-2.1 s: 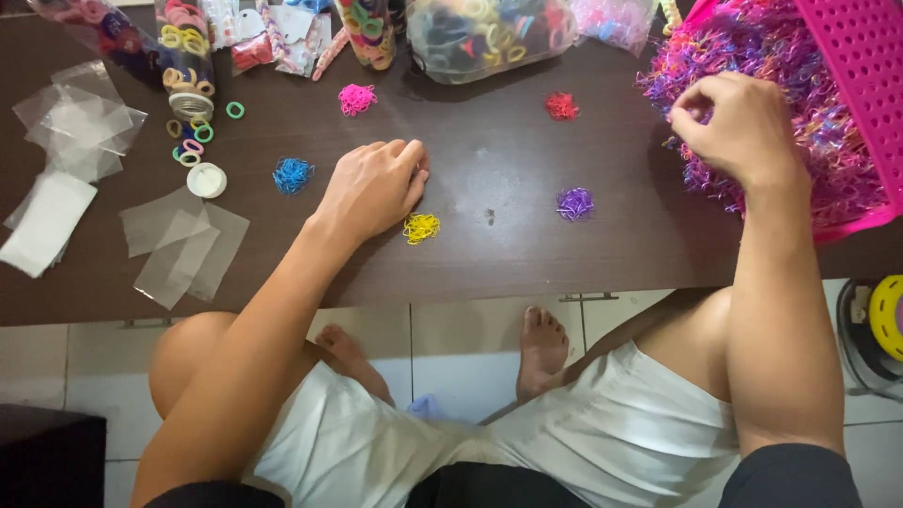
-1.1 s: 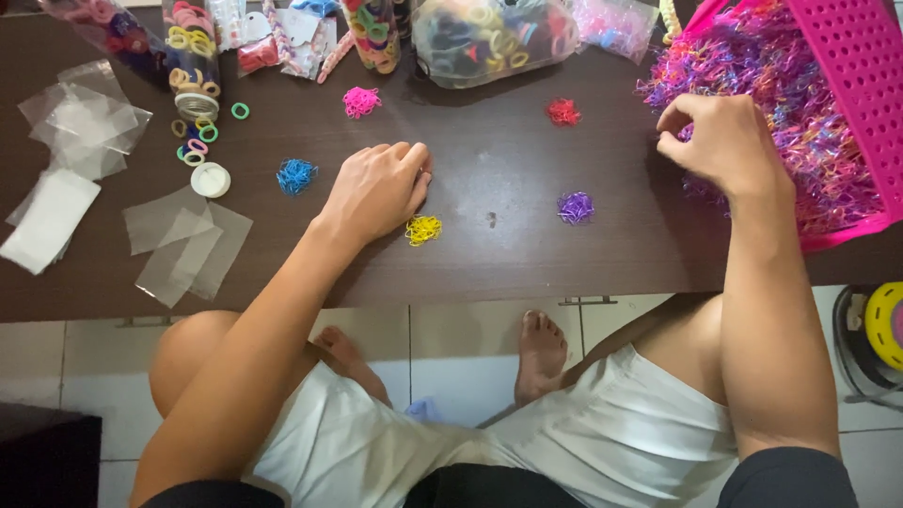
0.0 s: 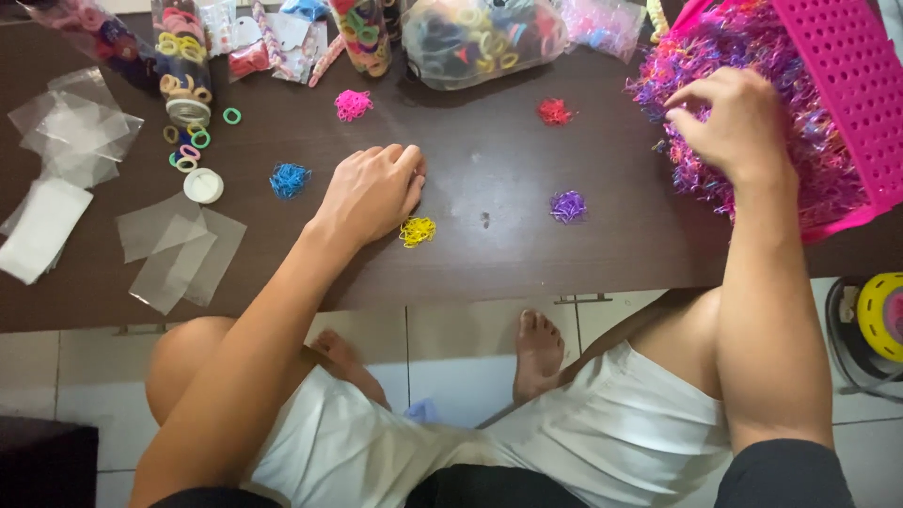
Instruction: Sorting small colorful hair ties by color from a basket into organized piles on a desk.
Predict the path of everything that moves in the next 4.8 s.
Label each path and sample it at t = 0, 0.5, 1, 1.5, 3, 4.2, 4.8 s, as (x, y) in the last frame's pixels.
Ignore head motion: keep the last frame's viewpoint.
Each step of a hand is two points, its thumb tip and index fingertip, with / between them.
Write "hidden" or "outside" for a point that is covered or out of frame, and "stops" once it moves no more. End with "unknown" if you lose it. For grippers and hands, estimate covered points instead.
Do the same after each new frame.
left hand: (413, 179)/(409, 174) (417, 183)/(409, 176) (417, 185)/(408, 176) (436, 241)/(439, 223) (469, 226)/(471, 196) (440, 238)/(439, 218) (435, 247)/(434, 224)
right hand: (627, 126)/(628, 119) (604, 163)/(603, 156) (595, 181)/(580, 178) (688, 134)/(674, 124) (571, 164)/(567, 148) (679, 114)/(668, 93) (674, 145)/(669, 132)

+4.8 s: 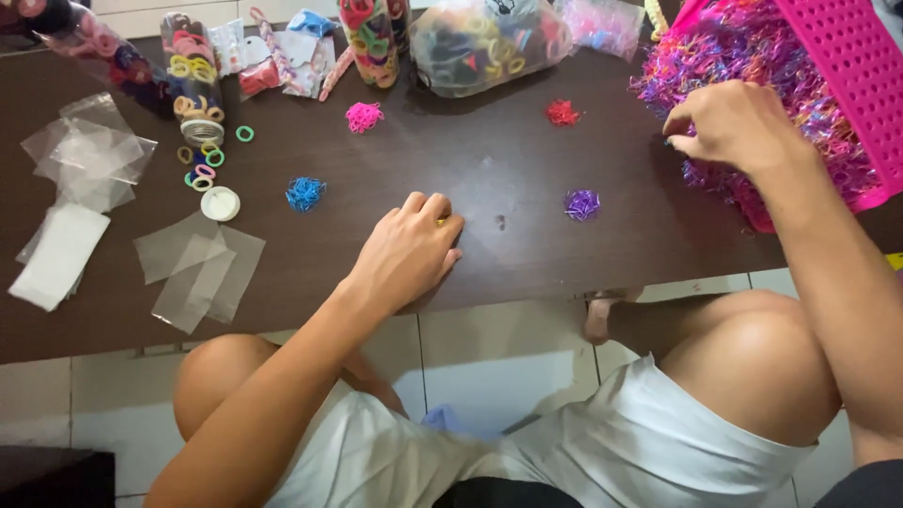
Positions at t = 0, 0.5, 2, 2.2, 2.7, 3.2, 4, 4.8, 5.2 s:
small blue hair tie: (666, 141) (633, 143) (316, 188) hidden hidden hidden hidden hidden hidden
left hand: (453, 252)/(452, 230) (456, 252)/(453, 225) (297, 193)/(300, 186) (334, 200)/(319, 158) (322, 212)/(328, 178) (326, 216)/(326, 178) (332, 214)/(327, 177) stops
right hand: (681, 140)/(674, 128) (646, 138)/(646, 130) (602, 108)/(595, 86) (687, 90)/(669, 74) (700, 104)/(681, 98) (698, 116)/(688, 105) (694, 114)/(689, 98) (678, 119)/(674, 113) (669, 112)/(668, 102)

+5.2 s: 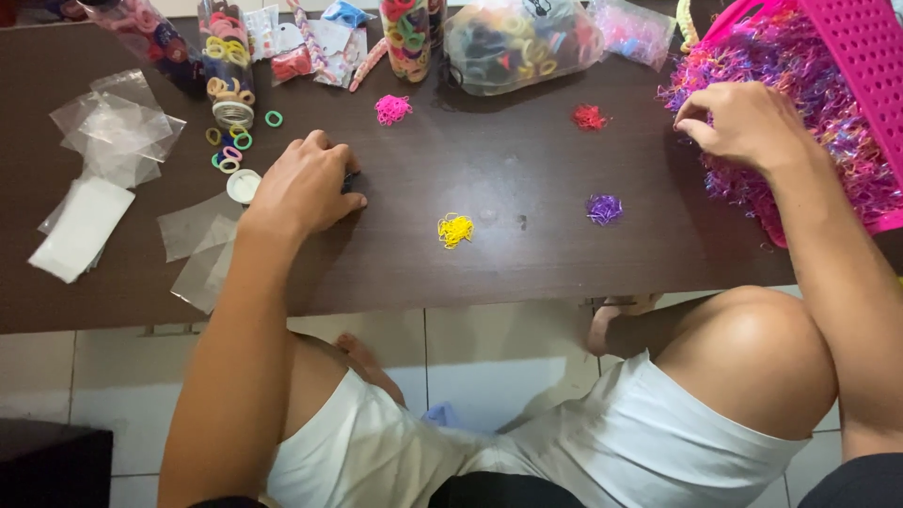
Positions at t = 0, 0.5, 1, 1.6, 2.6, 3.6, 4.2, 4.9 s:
small pink hair tie: (676, 127) (532, 198) (508, 213) hidden hidden hidden hidden hidden
small red hair tie: hidden hidden hidden hidden hidden (640, 106) (587, 115) hidden
left hand: (353, 205)/(349, 169) (512, 209)/(500, 197) (500, 211)/(500, 214) (371, 112)/(365, 119) (480, 206)/(467, 188) (481, 215)/(470, 189) (481, 216)/(469, 189) (484, 224)/(471, 187)
right hand: (687, 126)/(686, 116) (550, 193)/(552, 181) (520, 211)/(526, 205) (572, 190)/(572, 165) (683, 113)/(685, 101) (644, 95)/(655, 94) (597, 109)/(596, 98) (685, 103)/(673, 87)

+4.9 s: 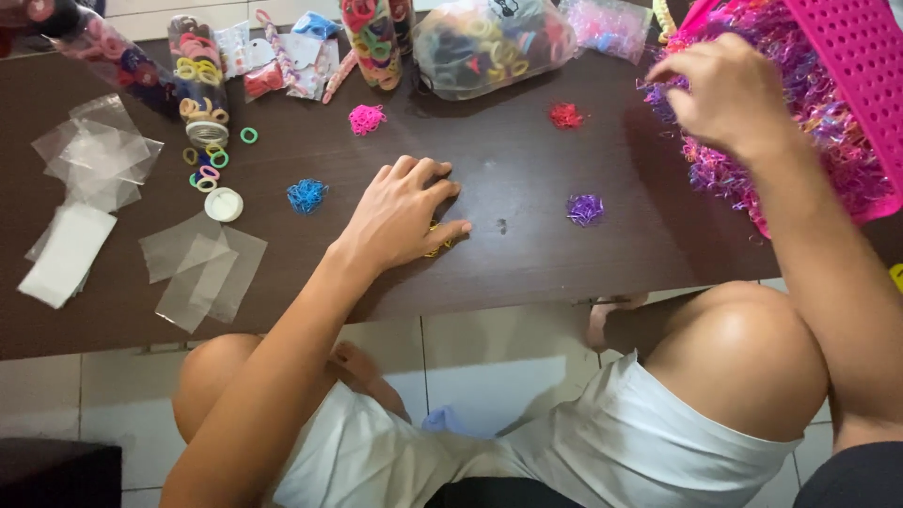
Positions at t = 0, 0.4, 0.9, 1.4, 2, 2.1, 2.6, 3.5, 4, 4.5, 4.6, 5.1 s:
small purple hair tie: hidden hidden (604, 175) (574, 196) hidden hidden hidden hidden hidden hidden hidden hidden
small yellow hair tie: hidden hidden hidden hidden hidden hidden hidden (634, 144) (634, 138) (599, 142) (556, 175) hidden
left hand: (468, 226)/(454, 189) (470, 226)/(453, 191) (473, 227)/(453, 189) (425, 269)/(459, 210) (455, 263)/(461, 235) (450, 253)/(456, 238) (447, 247)/(453, 240) (446, 249)/(454, 242) (445, 251)/(453, 242) (444, 262)/(460, 208) (436, 267)/(454, 203) (456, 259)/(470, 213)
right hand: (674, 89)/(660, 74) (676, 134)/(679, 111) (620, 169)/(619, 163) (599, 213)/(581, 194) (710, 127)/(685, 115) (716, 129)/(699, 116) (706, 143)/(702, 133) (651, 149)/(646, 126) (650, 137)/(643, 126) (613, 140)/(607, 132) (567, 178)/(561, 165) (549, 150)/(540, 138)

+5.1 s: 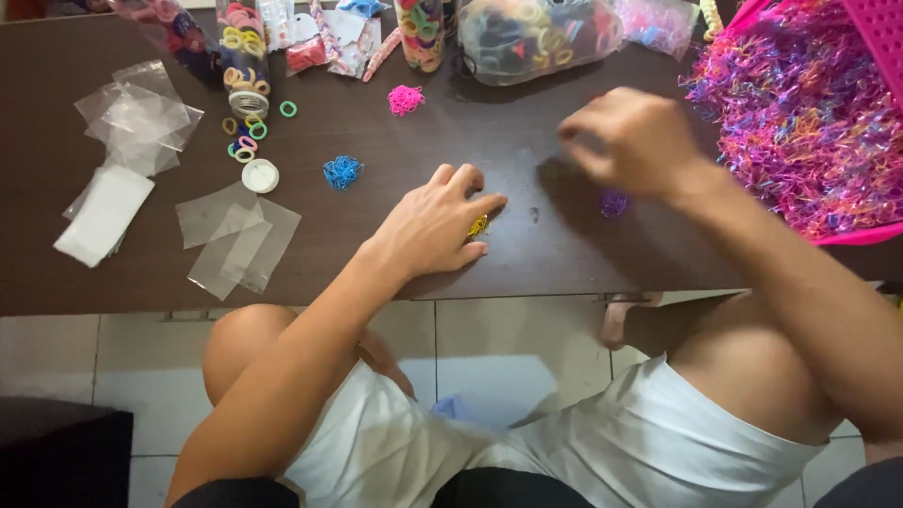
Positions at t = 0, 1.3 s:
left hand: (480, 248)/(497, 202) (495, 224)/(491, 199)
right hand: (581, 144)/(573, 131) (741, 123)/(731, 114)

